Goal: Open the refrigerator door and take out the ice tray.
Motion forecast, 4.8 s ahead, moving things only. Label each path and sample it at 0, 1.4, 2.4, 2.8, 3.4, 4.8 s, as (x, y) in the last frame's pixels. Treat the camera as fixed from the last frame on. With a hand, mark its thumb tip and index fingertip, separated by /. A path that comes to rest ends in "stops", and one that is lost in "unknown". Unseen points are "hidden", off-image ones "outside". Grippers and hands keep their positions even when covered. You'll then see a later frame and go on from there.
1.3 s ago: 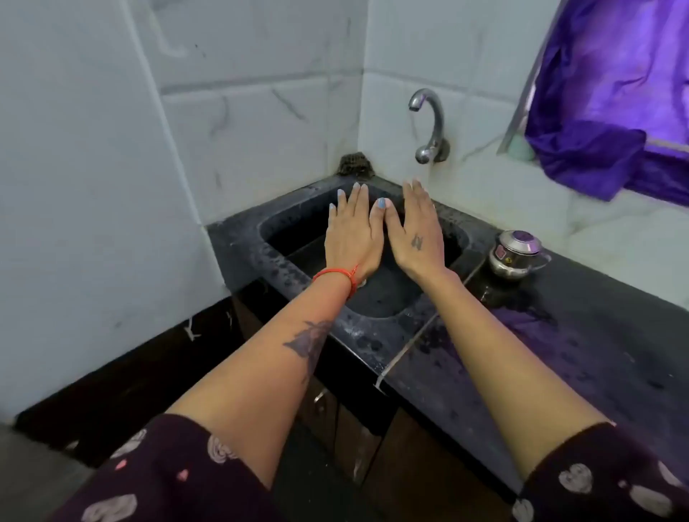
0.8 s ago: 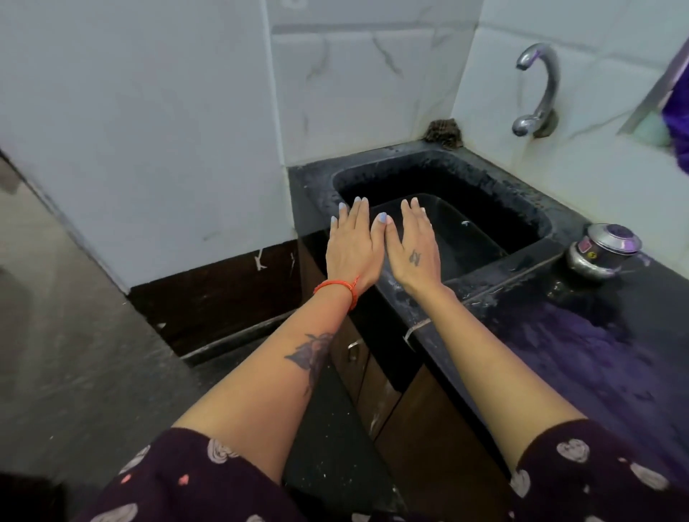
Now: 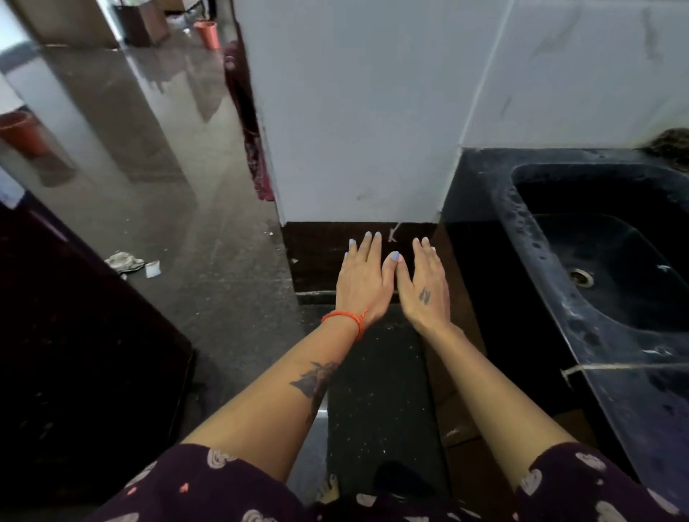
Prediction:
maroon refrigerator door: (75, 355) (75, 355) (75, 355) outside outside (126, 205)
left hand: (392, 253)/(375, 232) (173, 353)/(137, 360) outside outside outside (103, 271)/(18, 316)
right hand: (398, 255)/(416, 236) (181, 349)/(175, 326) outside outside outside (146, 258)/(131, 239)

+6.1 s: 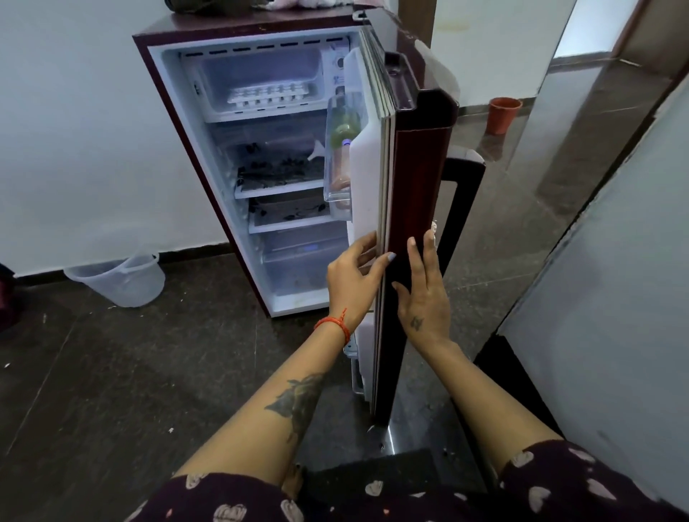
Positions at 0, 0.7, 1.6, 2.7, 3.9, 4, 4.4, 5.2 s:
maroon refrigerator door: (390, 215) (432, 214) (451, 208) stops
left hand: (391, 255)/(375, 233) (431, 267)/(436, 238) (337, 247)/(317, 218) (243, 186)/(224, 168) (251, 108)/(232, 96) (248, 103)/(229, 94) (239, 95)/(224, 102) (229, 113)/(228, 120)
right hand: (396, 280)/(410, 237) (452, 270)/(481, 229) (348, 262)/(364, 227) (247, 188)/(269, 171) (277, 97)/(290, 87) (282, 91)/(296, 81) (288, 87)/(303, 88) (283, 104)/(289, 108)

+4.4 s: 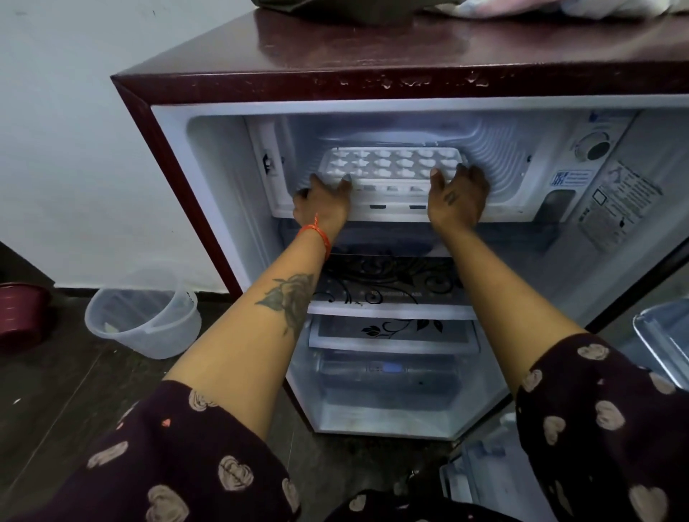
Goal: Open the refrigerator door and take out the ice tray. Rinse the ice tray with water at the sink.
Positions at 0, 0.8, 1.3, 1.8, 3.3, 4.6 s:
white ice tray: (392, 166) (384, 211) (365, 316) outside hidden hidden
left hand: (344, 174)/(312, 176) (320, 226)/(315, 231) (271, 357)/(265, 334) outside outside unknown
right hand: (440, 167)/(464, 166) (440, 229)/(449, 234) (440, 364)/(487, 323) outside unknown

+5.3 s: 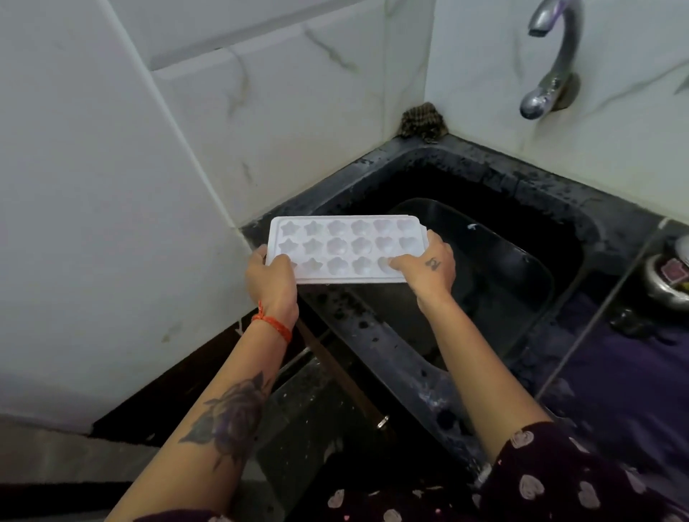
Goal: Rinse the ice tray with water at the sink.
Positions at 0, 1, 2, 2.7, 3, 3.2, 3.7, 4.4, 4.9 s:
white ice tray: (348, 249) (449, 192) (469, 160) (473, 159) (476, 159) (476, 156) (471, 160) (452, 173) (441, 175)
left hand: (284, 262)/(273, 248) (391, 155)/(399, 170) (414, 130)/(423, 138) (419, 132)/(428, 138) (420, 129)/(430, 135) (420, 129)/(430, 134) (416, 135)/(424, 140) (399, 143)/(407, 147) (388, 146)/(393, 152)
right hand: (391, 257)/(418, 234) (486, 217)/(526, 219) (511, 112)/(550, 84) (537, 146)/(526, 111) (544, 140)/(522, 110) (546, 140)/(521, 109) (542, 131)/(522, 106) (516, 183)/(521, 183) (507, 185)/(510, 181)

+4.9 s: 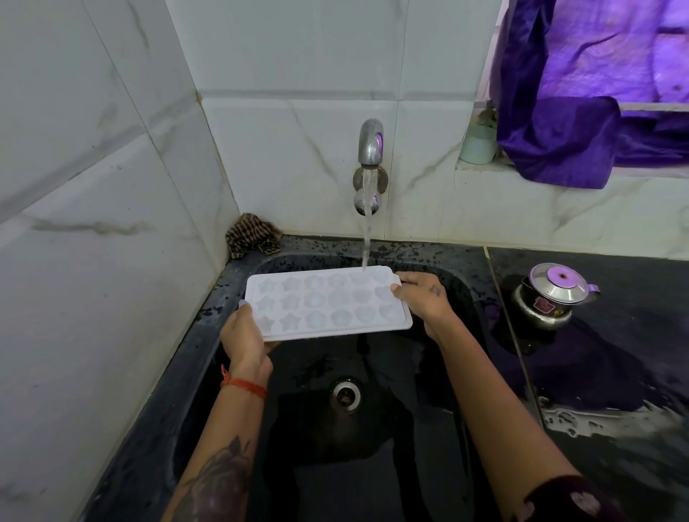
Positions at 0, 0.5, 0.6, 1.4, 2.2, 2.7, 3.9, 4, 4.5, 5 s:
white ice tray: (327, 303) (347, 303) (354, 302) (403, 294) (369, 291) (339, 290) (401, 299) (408, 299) (404, 299) (384, 299)
left hand: (249, 299)/(259, 302) (266, 297)/(281, 299) (274, 295)/(288, 295) (330, 283)/(343, 282) (296, 285)/(307, 283) (267, 284)/(276, 283) (331, 288)/(339, 287) (336, 287)/(345, 286) (333, 281)/(344, 286) (310, 283)/(323, 288)
right hand: (395, 287)/(391, 278) (415, 292)/(414, 279) (422, 291)/(423, 278) (471, 292)/(470, 280) (437, 284)/(440, 273) (404, 288)/(407, 273) (466, 300)/(466, 286) (474, 300)/(473, 287) (470, 301)/(470, 289) (445, 291)/(452, 282)

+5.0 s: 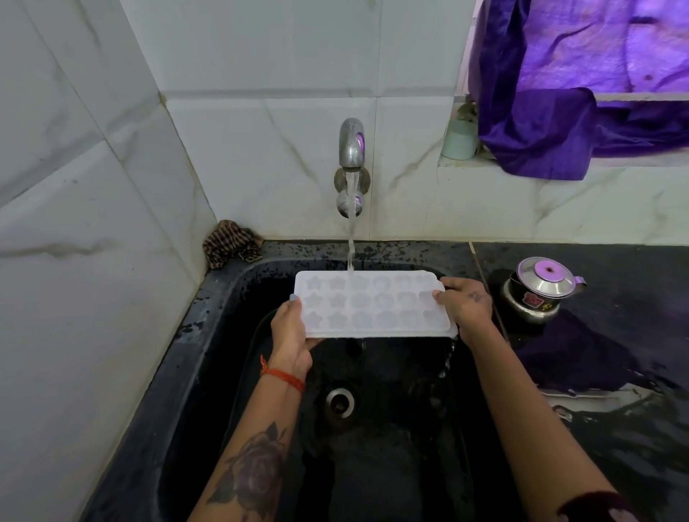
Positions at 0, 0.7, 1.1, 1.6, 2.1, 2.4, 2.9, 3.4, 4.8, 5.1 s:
white ice tray: (374, 303) (348, 305) (339, 300) (335, 301) (332, 302) (333, 308) (342, 322) (348, 340) (362, 351) (361, 350)
left hand: (296, 292)/(310, 297) (271, 301)/(283, 301) (264, 298)/(274, 296) unknown
right hand: (435, 292)/(441, 281) (376, 252)/(383, 234) (345, 225)/(352, 198) unknown

